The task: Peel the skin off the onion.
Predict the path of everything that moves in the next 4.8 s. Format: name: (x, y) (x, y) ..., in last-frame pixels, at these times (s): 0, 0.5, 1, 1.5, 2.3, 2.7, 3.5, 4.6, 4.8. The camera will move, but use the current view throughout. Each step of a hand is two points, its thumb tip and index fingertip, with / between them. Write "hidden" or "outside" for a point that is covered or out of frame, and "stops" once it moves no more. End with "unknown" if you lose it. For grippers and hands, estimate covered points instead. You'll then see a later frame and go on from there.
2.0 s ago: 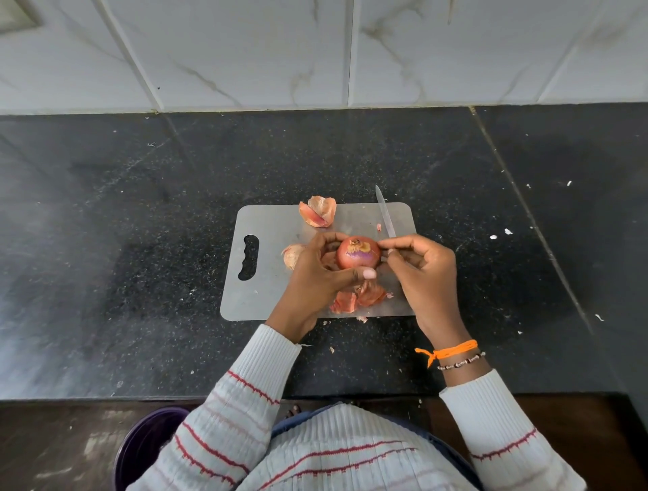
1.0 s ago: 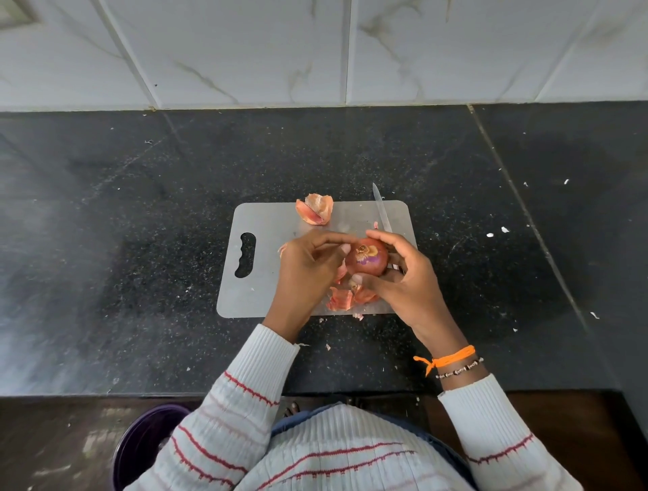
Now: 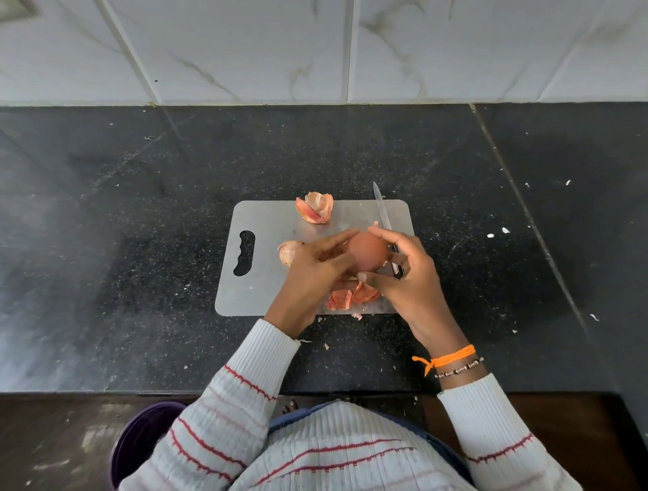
left hand: (355, 256)/(359, 231) (355, 256)/(360, 230) (367, 248)/(361, 231) (343, 256)/(345, 238) (351, 259)/(351, 250) (357, 248)/(354, 239) (354, 237)/(373, 235) (366, 274)/(361, 244) (365, 272)/(361, 245)
right hand: (352, 276)/(369, 229) (348, 273)/(365, 230) (353, 263)/(377, 225) (344, 271)/(371, 229) (344, 277)/(369, 236) (346, 270)/(378, 231) (351, 266)/(389, 237) (373, 256)/(374, 249) (373, 254)/(375, 250)

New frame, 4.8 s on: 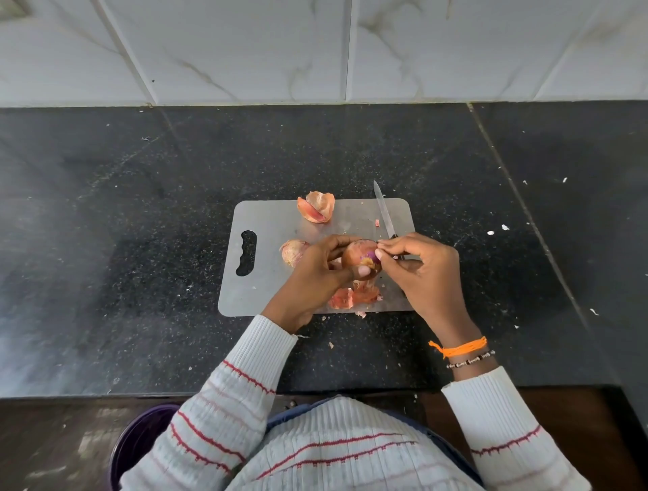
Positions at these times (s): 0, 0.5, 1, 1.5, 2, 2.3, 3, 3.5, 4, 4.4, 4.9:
right hand: (377, 253)/(379, 249) (388, 242)/(381, 243) (380, 254)/(381, 250) (367, 249)/(376, 239) (377, 250)/(380, 242) (382, 249)/(383, 246) (378, 252)/(380, 253) (378, 246)/(378, 240) (396, 238)/(394, 239) (373, 246)/(376, 237) (375, 250)/(377, 242)

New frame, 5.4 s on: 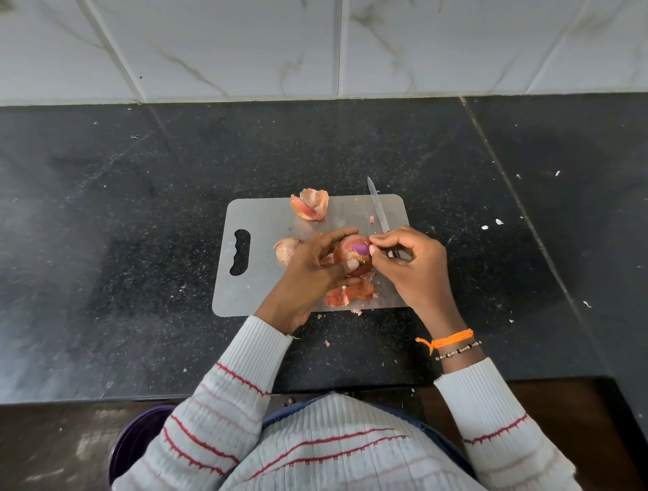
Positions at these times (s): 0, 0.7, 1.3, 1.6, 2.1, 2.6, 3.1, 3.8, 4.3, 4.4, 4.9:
left hand: (360, 265)/(360, 234) (361, 262)/(357, 231) (364, 269)/(361, 238) (359, 260)/(354, 231) (359, 262)/(356, 231) (359, 262)/(353, 233) (360, 263)/(352, 240) (352, 249)/(353, 239) (350, 245)/(360, 227) (347, 247)/(358, 232) (345, 247)/(359, 236)
right hand: (371, 248)/(372, 243) (373, 245)/(373, 239) (380, 247)/(379, 246) (371, 244)/(369, 237) (392, 246)/(396, 246) (369, 249)/(371, 242) (372, 252)/(374, 250) (401, 246)/(390, 259) (373, 244)/(372, 235) (372, 244)/(371, 233) (376, 250)/(374, 245)

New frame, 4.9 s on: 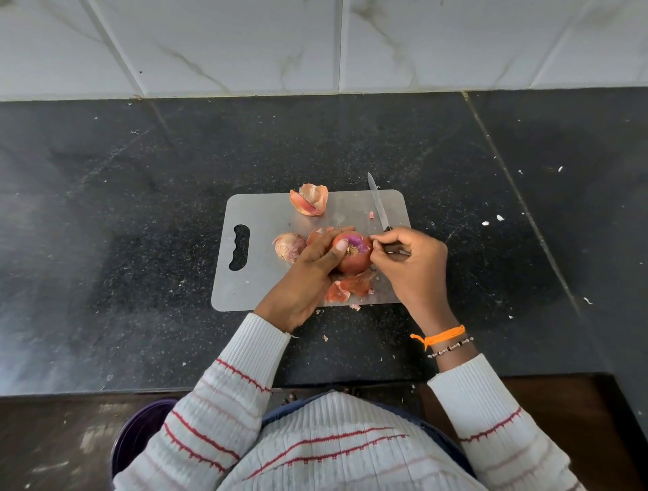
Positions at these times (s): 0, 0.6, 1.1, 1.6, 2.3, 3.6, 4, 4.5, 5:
left hand: (344, 242)/(358, 232) (365, 250)/(353, 238) (363, 261)/(352, 236) (357, 258)/(350, 237) (355, 256)/(346, 237) (366, 254)/(350, 225) (368, 257)/(349, 226) (365, 256)/(346, 227) (358, 258)/(352, 222)
right hand: (375, 245)/(373, 240) (367, 242)/(366, 239) (369, 243)/(369, 239) (388, 244)/(384, 238) (366, 246)/(369, 242) (377, 238)/(376, 243) (371, 245)/(373, 243) (374, 234)/(373, 232) (385, 240)/(384, 235)

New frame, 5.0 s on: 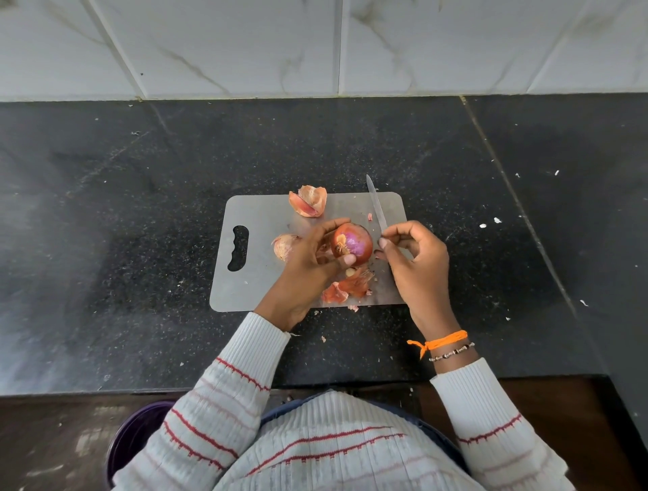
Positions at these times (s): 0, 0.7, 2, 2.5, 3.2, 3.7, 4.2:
right hand: (384, 241)/(382, 236) (369, 247)/(371, 251) (373, 247)/(376, 252) (367, 241)/(370, 239) (385, 234)/(377, 233) (372, 246)/(373, 244) (367, 237)/(369, 234)

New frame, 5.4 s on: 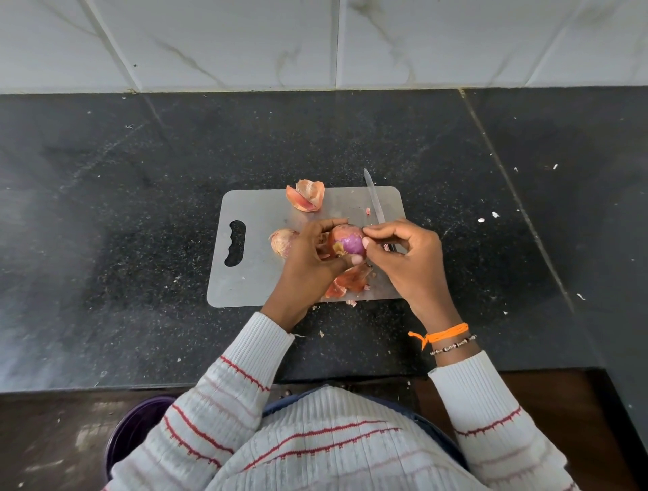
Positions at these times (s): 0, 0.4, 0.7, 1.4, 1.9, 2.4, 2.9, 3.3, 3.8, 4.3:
left hand: (362, 259)/(346, 224) (363, 260)/(346, 227) (368, 258)/(346, 227) (374, 261)/(346, 228) (375, 264)/(348, 230) (368, 262)/(345, 229) (369, 260)/(348, 223) (370, 257)/(343, 224) (369, 261)/(345, 228) (363, 254)/(343, 226)
right hand: (365, 241)/(364, 230) (377, 239)/(371, 232) (387, 237)/(381, 238) (368, 238)/(371, 233) (388, 247)/(379, 239) (369, 238)/(370, 236) (379, 237)/(376, 229) (364, 240)/(367, 225) (379, 247)/(375, 239) (371, 236)/(372, 236)

